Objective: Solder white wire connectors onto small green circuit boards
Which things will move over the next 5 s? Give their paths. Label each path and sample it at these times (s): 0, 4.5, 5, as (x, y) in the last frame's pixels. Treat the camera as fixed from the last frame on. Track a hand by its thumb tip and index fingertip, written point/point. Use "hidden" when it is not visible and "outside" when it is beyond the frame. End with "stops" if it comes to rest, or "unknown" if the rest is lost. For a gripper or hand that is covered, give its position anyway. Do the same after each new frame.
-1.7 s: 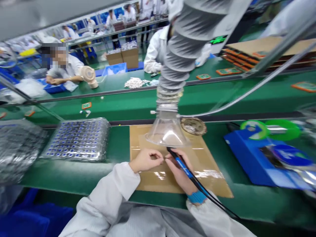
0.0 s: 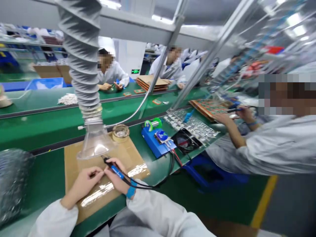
blue soldering iron: (117, 170) (130, 168) (130, 167)
green circuit board with orange rim and wired connector: (157, 101) (157, 101) (132, 103)
right hand: (106, 171)/(107, 163) (120, 165)/(120, 160) unknown

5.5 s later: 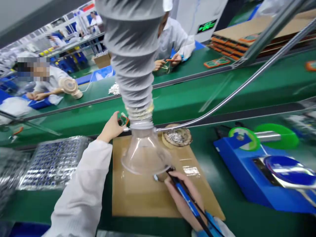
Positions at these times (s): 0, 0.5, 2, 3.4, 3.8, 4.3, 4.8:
blue soldering iron: (184, 194) (185, 201) (162, 197) (186, 205) (162, 197) (164, 196) (183, 211)
green circuit board with orange rim and wired connector: (123, 120) (115, 190) (132, 187) (144, 182) (139, 181) (140, 181) (147, 179)
small blue-grey component with wire: (156, 178) (156, 188) hidden hidden hidden hidden hidden
left hand: (122, 131)/(116, 118) (126, 177)/(121, 169) (145, 192)/(144, 193) (140, 176)/(139, 182) (143, 185)/(142, 189) (141, 179)/(141, 184) (140, 175)/(140, 181)
right hand: (167, 181)/(168, 175) (165, 188)/(168, 180) (145, 189)/(149, 180) (168, 193)/(169, 183) (146, 185)/(149, 176) (150, 185)/(153, 176) (166, 199)/(164, 194)

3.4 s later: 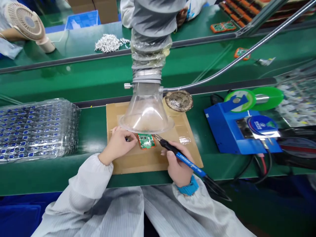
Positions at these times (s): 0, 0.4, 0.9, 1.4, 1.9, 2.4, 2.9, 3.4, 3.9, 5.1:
blue soldering iron: (181, 157) (160, 153) (161, 153) (177, 162) (173, 162) (174, 163) (173, 164) (178, 162) (203, 141) (203, 144)
green circuit board with orange rim and wired connector: (146, 140) (144, 137) (144, 138) (147, 139) (147, 139) (147, 138) (147, 138) (146, 138) (149, 140) (84, 62)
left hand: (136, 140)/(135, 144) (141, 146)/(139, 149) (138, 141)/(138, 146) (135, 139)/(135, 144) (134, 140)/(135, 144) (135, 140)/(135, 144) (135, 140)/(136, 143) (135, 140)/(136, 142) (133, 144)/(134, 145) (22, 152)/(26, 156)
right hand: (165, 150)/(165, 142) (144, 145)/(147, 137) (147, 145)/(150, 138) (162, 155)/(161, 151) (159, 154)/(158, 152) (159, 155)/(159, 152) (159, 155)/(159, 152) (164, 154)/(164, 151) (192, 131)/(196, 123) (184, 134)/(190, 126)

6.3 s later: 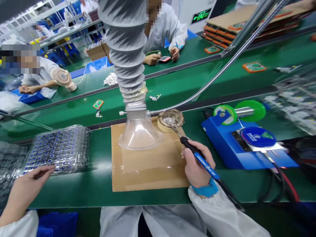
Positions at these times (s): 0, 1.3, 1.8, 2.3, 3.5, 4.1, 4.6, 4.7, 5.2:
blue soldering iron: (200, 159) (198, 159) (197, 160) (195, 160) (162, 172) (161, 169) (184, 176) (183, 177) (176, 178)
green circuit board with orange rim and wired connector: hidden hidden (121, 104) (124, 153) (148, 156) (147, 154) (152, 157) stops
left hand: (52, 171)/(54, 170) (125, 106)/(123, 105) (124, 106)/(123, 107) (113, 158)/(116, 161) (133, 159)/(132, 162) (142, 162)/(141, 165) (139, 156)/(141, 161) stops
right hand: (185, 149)/(187, 143) (182, 151)/(185, 146) (183, 152)/(185, 147) (180, 151)/(183, 146) (149, 165)/(149, 155) (145, 162)/(148, 155) (169, 169)/(168, 165) (168, 170)/(166, 167) (162, 169)/(162, 167)

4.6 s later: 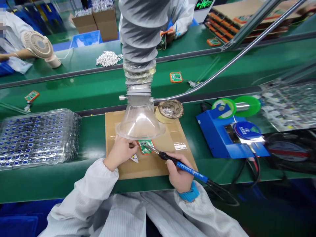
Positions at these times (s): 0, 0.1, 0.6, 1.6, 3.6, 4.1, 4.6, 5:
blue soldering iron: (181, 165) (179, 166) (173, 167) (173, 169) (195, 149) (197, 148) (171, 157) (152, 164)
green circuit board with orange rim and wired connector: (146, 146) (146, 146) (147, 147) (147, 148) (95, 90) stops
green circuit board with orange rim and wired connector: (176, 77) (176, 77) (176, 77) (176, 77) (176, 77) (114, 109) (137, 161) (137, 158)
right hand: (166, 158)/(165, 155) (164, 159)/(163, 157) (159, 158)/(159, 157) (158, 160)/(158, 158) (184, 140)/(186, 135) (186, 141)/(187, 136) unknown

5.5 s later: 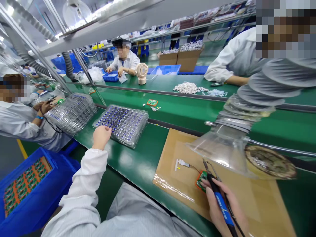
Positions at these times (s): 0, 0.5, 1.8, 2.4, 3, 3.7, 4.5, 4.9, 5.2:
blue soldering iron: (221, 203) (228, 205) (238, 201) (244, 208) (253, 218) (254, 219) (253, 218) (258, 221) (253, 219)
green circuit board with orange rim and wired connector: (203, 180) (213, 179) (217, 167) (219, 171) (219, 171) (221, 171) stops
left hand: (112, 128)/(111, 131) (112, 128)/(110, 130) (207, 180)/(204, 183) (198, 169)/(196, 173) (193, 167)/(191, 172) stops
right hand: (205, 188)/(211, 178) (212, 187)/(217, 179) (213, 181)/(222, 177) (219, 185)/(228, 181) (229, 198)/(229, 194) (229, 197)/(229, 195) (229, 196)/(229, 194) (231, 198)/(231, 196) (229, 197)/(229, 195)

